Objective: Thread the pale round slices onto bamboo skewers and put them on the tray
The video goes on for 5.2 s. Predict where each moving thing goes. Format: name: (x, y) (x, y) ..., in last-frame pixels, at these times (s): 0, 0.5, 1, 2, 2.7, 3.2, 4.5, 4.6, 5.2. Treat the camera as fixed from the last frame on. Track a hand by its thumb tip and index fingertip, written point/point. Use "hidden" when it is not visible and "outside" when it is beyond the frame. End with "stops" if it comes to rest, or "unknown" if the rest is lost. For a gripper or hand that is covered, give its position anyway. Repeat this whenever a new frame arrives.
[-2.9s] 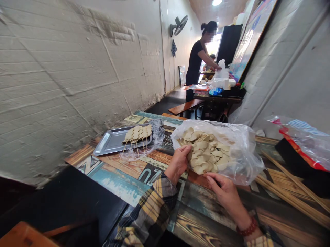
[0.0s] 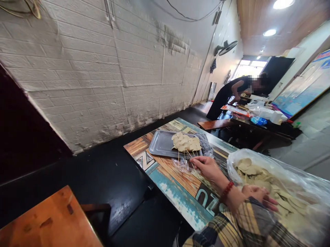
bamboo skewer with pale slices: (186, 149) (177, 146) (178, 146) (187, 142) stops
right hand: (192, 159)/(190, 163) (177, 157)/(178, 161) (173, 155)/(173, 156) outside outside outside outside outside outside

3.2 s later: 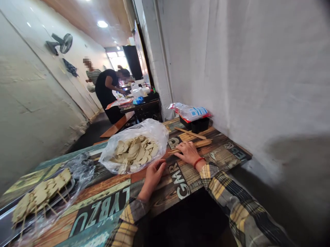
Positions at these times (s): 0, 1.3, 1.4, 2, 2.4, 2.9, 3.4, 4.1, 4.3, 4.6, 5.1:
bamboo skewer: hidden (169, 161) (168, 162) (144, 173) (150, 163) (151, 160) (145, 159) (141, 169) stops
pale round slice: hidden hidden hidden hidden hidden (129, 156) (127, 158) (125, 164) (125, 164) (126, 163) (130, 161)
left hand: (165, 164)/(166, 161) (156, 172)/(161, 172) (154, 173)/(158, 173) (135, 187)/(138, 190) (138, 171)/(140, 171) (132, 156)/(131, 155) (132, 158)/(128, 159) (127, 162)/(126, 162) (127, 161)/(126, 161) (128, 161)/(127, 161) (131, 161)/(131, 161)
right hand: (175, 155)/(176, 150) (175, 158)/(174, 154) (175, 158)/(173, 154) (155, 157)/(150, 154) (151, 152)/(149, 151) (151, 157)/(148, 160) (149, 160)/(145, 161) (145, 172)/(142, 170) stops

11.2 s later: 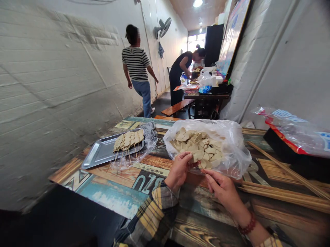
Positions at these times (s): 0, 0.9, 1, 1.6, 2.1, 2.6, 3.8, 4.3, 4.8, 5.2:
bamboo skewer: (202, 169) (202, 173) (200, 174) (197, 172) (201, 171) (205, 169) (216, 163) (212, 165) stops
pale round slice: (197, 158) (197, 161) (195, 161) (192, 159) (197, 157) (200, 162) (206, 163) (204, 164) stops
pale round slice: hidden hidden hidden hidden hidden hidden (187, 143) (189, 151) (194, 153) (195, 155)
left hand: (195, 155)/(193, 156) (195, 157)/(194, 160) (194, 157)/(192, 160) (193, 155)/(192, 159) (197, 155)/(195, 160) (205, 161)/(202, 167) (192, 151)/(191, 148) (192, 150)/(190, 148) (193, 157)/(197, 155) (193, 159)/(196, 159)
right hand: (206, 175)/(200, 172) (208, 179)/(203, 174) (207, 181)/(204, 175) (203, 178)/(200, 176) (204, 175)/(200, 175) (206, 172)/(203, 177) (218, 164)/(214, 167) (216, 167)/(211, 169) stops

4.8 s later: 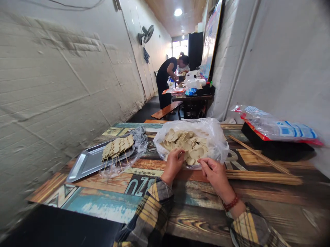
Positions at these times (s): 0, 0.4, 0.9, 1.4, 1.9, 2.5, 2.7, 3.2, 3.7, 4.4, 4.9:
bamboo skewer: (198, 160) (198, 160) (198, 161) (196, 166) (196, 165) (197, 165) (198, 163) (202, 165) (204, 163) (193, 169) (193, 169)
pale round slice: (191, 160) (190, 161) (190, 162) (191, 162) (191, 160) (192, 160) (192, 159) (197, 162) (199, 161) (188, 165) (188, 165)
pale round slice: (183, 153) (184, 155) (184, 151) (184, 152) (182, 150) (182, 152) (183, 152) (193, 157) (193, 158) (179, 151) (178, 150)
left hand: (182, 157)/(186, 155) (182, 159)/(185, 158) (182, 153)/(182, 155) (185, 154)/(181, 148) (182, 153)/(180, 145) (183, 153)/(182, 147) (184, 154)/(183, 146) (195, 166)/(194, 150) (197, 163)/(194, 162) (182, 151)/(180, 150) (181, 151)/(180, 149)
right hand: (200, 163)/(197, 166) (200, 162)/(197, 165) (200, 162)/(197, 166) (198, 167)/(194, 170) (198, 166)/(195, 170) (198, 166)/(195, 170) (200, 164)/(197, 166) (201, 162)/(199, 164) (203, 161)/(200, 162) (195, 171)/(191, 172) (194, 172)/(191, 173)

